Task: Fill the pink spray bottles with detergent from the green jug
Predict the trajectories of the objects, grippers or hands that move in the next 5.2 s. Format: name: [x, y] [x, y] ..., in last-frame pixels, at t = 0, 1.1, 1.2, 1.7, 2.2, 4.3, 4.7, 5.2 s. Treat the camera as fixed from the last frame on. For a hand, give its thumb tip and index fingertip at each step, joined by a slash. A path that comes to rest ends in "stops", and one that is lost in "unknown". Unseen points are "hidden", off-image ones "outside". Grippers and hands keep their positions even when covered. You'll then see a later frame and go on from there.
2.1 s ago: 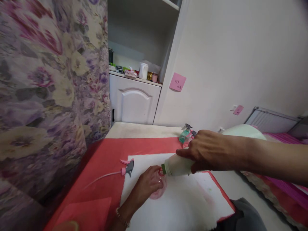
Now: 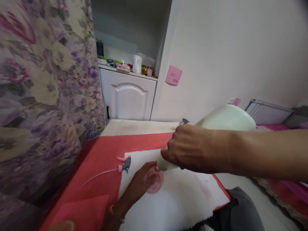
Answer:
pale green detergent jug: [214, 128] [199, 153] [189, 142] [164, 141] stops
round pink spray bottle: [154, 180] [155, 178] [154, 177] [153, 179] [152, 179] [174, 197] [176, 196] [176, 196]
grey and pink spray head with tube: [125, 165] [125, 165] [125, 165] [125, 165] [125, 165] hidden [150, 161] [177, 161]
left hand: [156, 174]/[159, 164] [155, 175]/[156, 163] [155, 175]/[155, 162] [154, 183]/[152, 164] [151, 191]/[149, 164] unknown
right hand: [180, 156]/[177, 160] [199, 145]/[194, 133] [198, 136]/[195, 126] [173, 144]/[178, 135] [179, 163]/[181, 155] [174, 206]/[174, 181] [178, 210]/[177, 181] [178, 210]/[177, 181]

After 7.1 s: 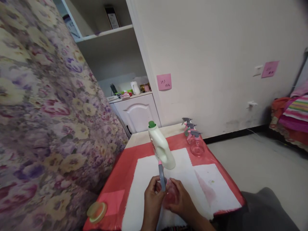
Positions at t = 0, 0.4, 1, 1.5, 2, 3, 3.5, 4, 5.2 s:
round pink spray bottle: [170, 194] [169, 194] [171, 195] [166, 201] [165, 200] [166, 198] [166, 196] [166, 196] [169, 195]
left hand: [169, 184]/[165, 181] [168, 186]/[166, 180] [167, 186]/[168, 179] [166, 187]/[168, 181] [156, 186]/[161, 180] [162, 178]/[162, 184] [163, 177]/[162, 182] [165, 177]/[163, 182] [167, 194]/[165, 181]
right hand: [168, 207]/[170, 180] [169, 208]/[170, 180] [167, 209]/[170, 181] [165, 190]/[161, 182] [164, 187]/[161, 182] [164, 183]/[164, 183] [164, 179]/[164, 181] [165, 178]/[164, 182] [170, 209]/[166, 180]

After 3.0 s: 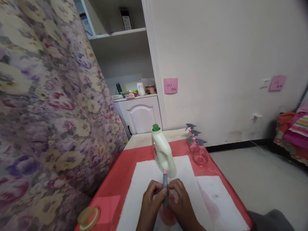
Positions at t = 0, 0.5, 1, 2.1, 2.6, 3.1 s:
round pink spray bottle: [168, 211] [168, 208] [169, 209] [170, 206] [173, 208] [173, 209]
left hand: [165, 188]/[164, 194] [167, 186]/[165, 192] [169, 186]/[166, 192] [169, 206]/[167, 190] [169, 210]/[166, 193] [173, 215]/[165, 196]
right hand: [167, 193]/[166, 193] [167, 189]/[167, 190] [168, 188]/[167, 192] [171, 223]/[168, 190] [180, 210]/[176, 190] [175, 217]/[175, 189]

